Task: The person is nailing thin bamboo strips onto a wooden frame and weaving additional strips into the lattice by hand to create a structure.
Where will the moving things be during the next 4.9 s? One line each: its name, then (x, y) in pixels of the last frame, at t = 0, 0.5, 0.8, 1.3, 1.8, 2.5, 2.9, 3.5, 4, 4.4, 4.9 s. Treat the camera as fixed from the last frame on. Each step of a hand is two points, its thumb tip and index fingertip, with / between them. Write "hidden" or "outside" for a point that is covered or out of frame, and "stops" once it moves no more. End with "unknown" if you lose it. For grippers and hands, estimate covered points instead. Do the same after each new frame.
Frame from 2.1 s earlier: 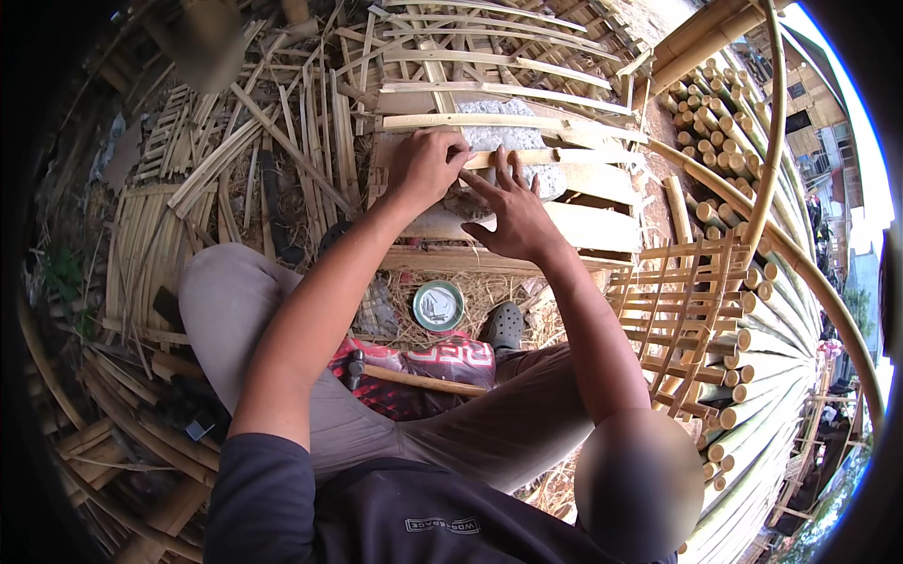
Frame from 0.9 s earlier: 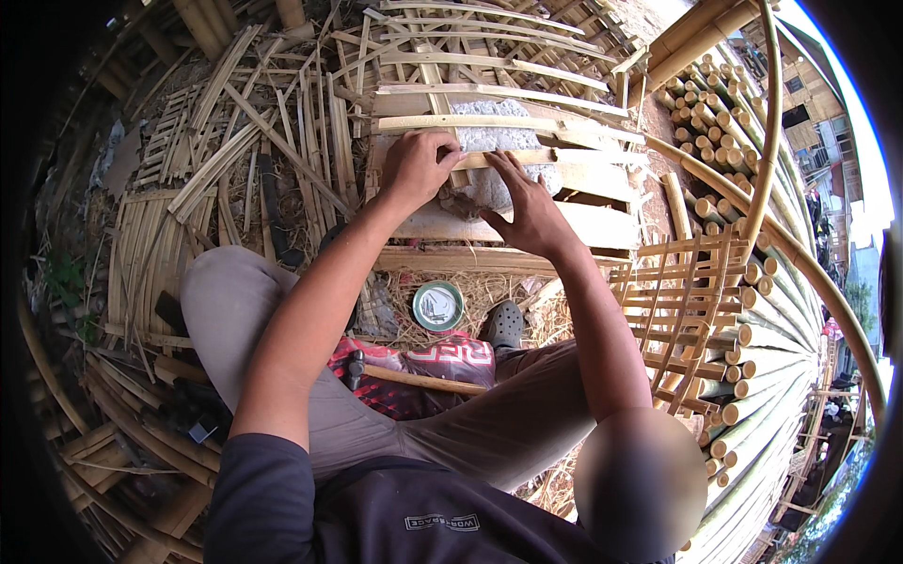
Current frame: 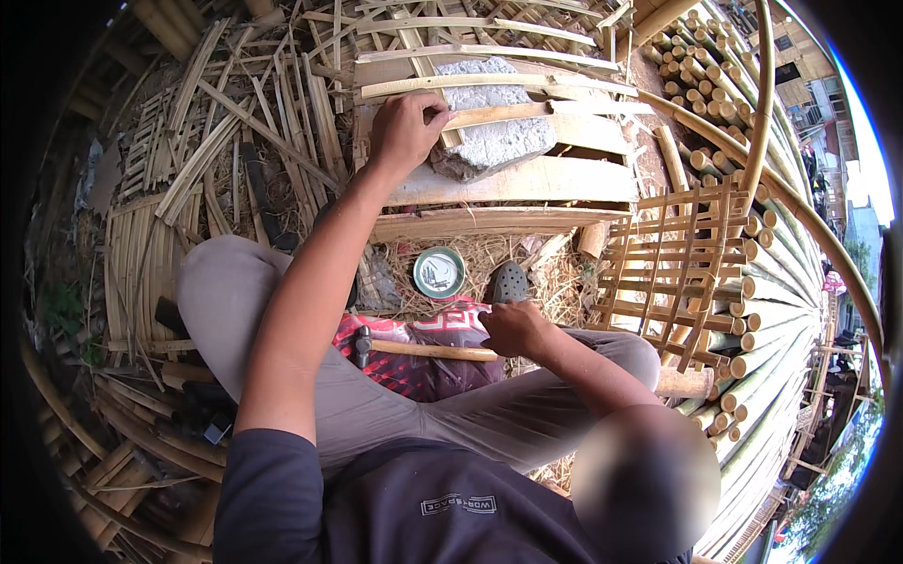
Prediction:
wooden-handled hammer: (418, 350) (412, 351) (410, 349) (410, 346) (481, 278) (515, 120) (508, 117) (506, 125) (509, 117) (494, 131) (521, 107)
right hand: (489, 343)/(492, 324) (454, 359)/(453, 339) (450, 355)/(434, 336) (441, 357)/(434, 348) (532, 298)/(534, 287) (543, 167)/(549, 154) (534, 162)/(540, 150) (534, 168)/(538, 157) (534, 165)/(539, 151) (528, 177)/(533, 166) (542, 159)/(546, 153)

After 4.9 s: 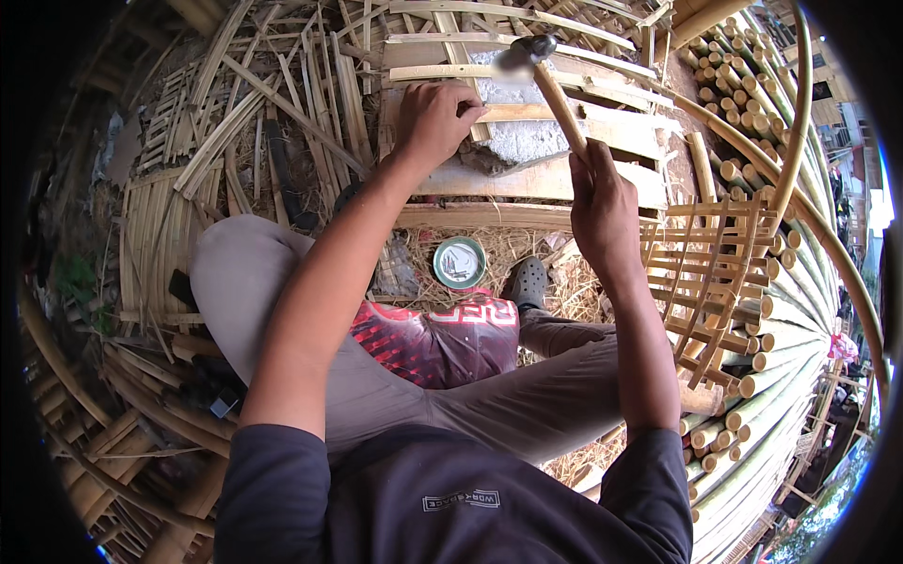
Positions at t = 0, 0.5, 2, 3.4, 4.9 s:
wooden-handled hammer: (560, 110) (534, 132) (553, 113) (496, 97) (497, 99)
left hand: (484, 109)/(474, 108) (480, 109)/(471, 109) (485, 110)/(477, 109) (489, 157)/(485, 114) (491, 156)/(492, 111)
right hand: (575, 163)/(581, 157) (557, 178)/(562, 167) (558, 158)/(574, 167) (507, 138)/(522, 121) (510, 137)/(520, 116)

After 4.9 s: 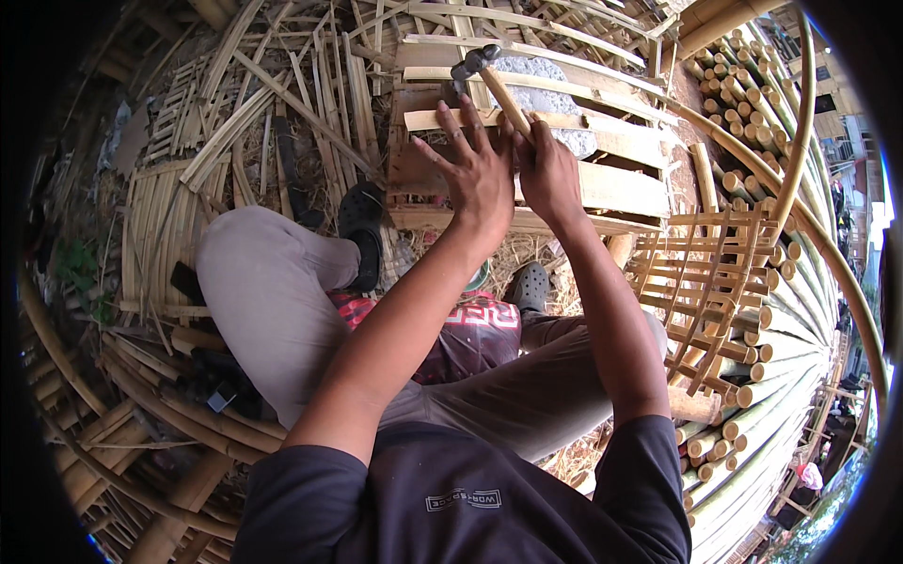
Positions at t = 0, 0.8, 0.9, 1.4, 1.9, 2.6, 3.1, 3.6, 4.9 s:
wooden-handled hammer: (506, 102) (505, 99) (506, 99) (504, 97) (505, 101) (521, 92) (552, 114) stops
left hand: (498, 158)/(501, 113) (489, 162)/(503, 112) (491, 158)/(504, 114) (494, 154)/(503, 115) (499, 155)/(504, 117) (491, 160)/(507, 114) (478, 163)/(505, 110) (481, 165)/(507, 112) (487, 165)/(508, 111)
right hand: (518, 139)/(528, 120) (519, 137)/(529, 119) (519, 137)/(528, 118) (516, 138)/(525, 119) (518, 141)/(526, 125) (537, 131)/(545, 127) (563, 155)/(575, 165) (562, 162)/(574, 172) (560, 171)/(571, 171)

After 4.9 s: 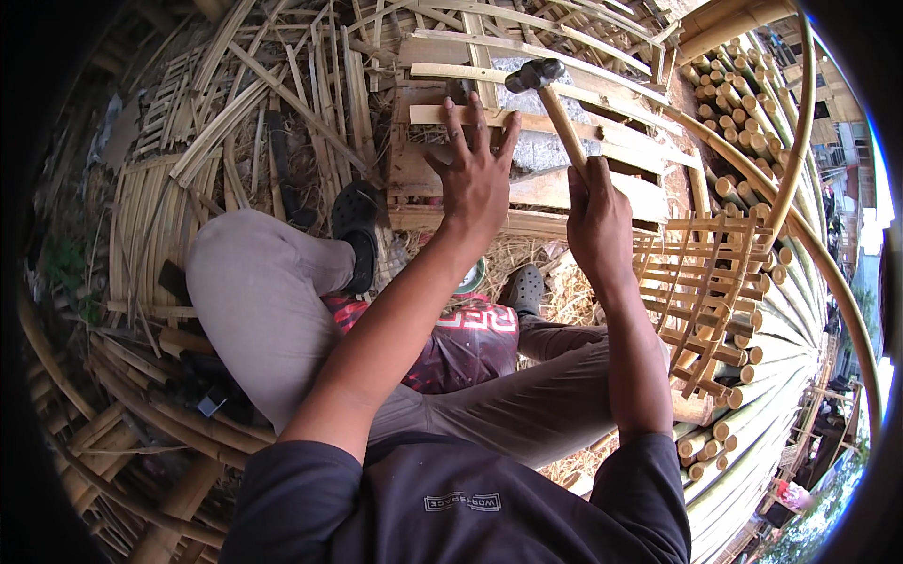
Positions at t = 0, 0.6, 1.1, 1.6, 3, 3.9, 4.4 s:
wooden-handled hammer: (562, 123) (560, 123) (563, 125) (545, 135) (556, 137) (571, 122) (563, 134)

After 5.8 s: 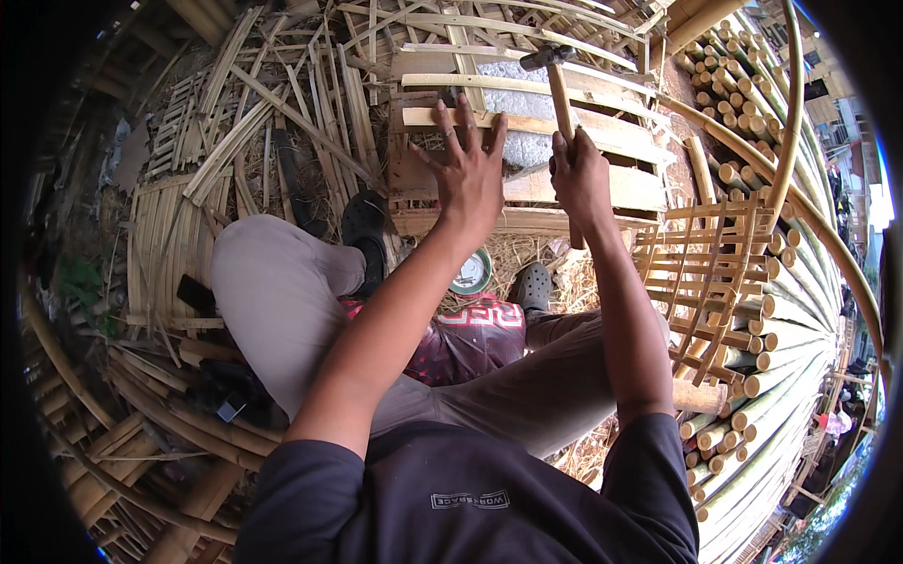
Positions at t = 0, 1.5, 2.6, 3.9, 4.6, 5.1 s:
wooden-handled hammer: (564, 120) (571, 110) (573, 105) (558, 109) (557, 128) (590, 103)
bamboo lattice frame with curved slats: (494, 34) (494, 30) (467, 25) (477, 21) (461, 23) (463, 22)
thin flat bamboo strip: (536, 125) (545, 128) (530, 108) (538, 108) (544, 109) (545, 107)
left hand: (492, 174)/(503, 114) (473, 69)/(442, 66) (471, 72)/(453, 89) (506, 73)/(487, 39) stops
right hand: (555, 137)/(563, 158) (565, 130)/(572, 153) (521, 129)/(571, 137) (512, 136)/(566, 141) (570, 161)/(580, 177) (581, 150)/(591, 163)

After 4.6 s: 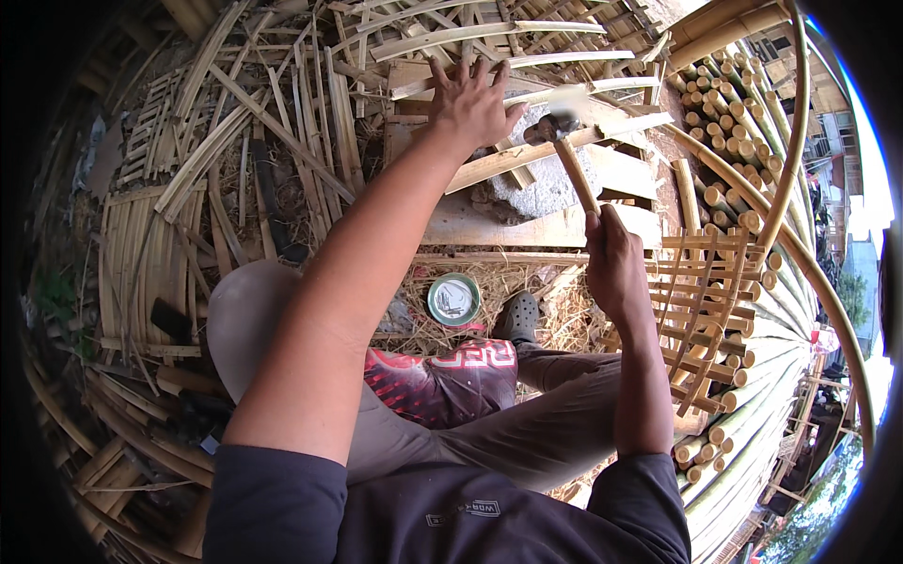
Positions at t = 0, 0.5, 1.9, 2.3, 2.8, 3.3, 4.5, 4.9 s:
wooden-handled hammer: (578, 179) (619, 159) (619, 166) (608, 169) (623, 156) (655, 162) (639, 217) (636, 211)
bamboo lattice frame with curved slats: (473, 39) (475, 38) (518, 63) (525, 72) (526, 72) (527, 72) (502, 27) (495, 24)
thin flat bamboo strip: (556, 145) (557, 144) (556, 141) (550, 141) (552, 141) (554, 141) (560, 130) (558, 127)
right hand: (589, 218)/(597, 234) (604, 210)/(612, 223) (609, 219)/(617, 220) (609, 214)/(614, 221) (623, 205)/(625, 219) (642, 202)/(629, 221) (653, 195)/(641, 214) (651, 189)/(639, 210)

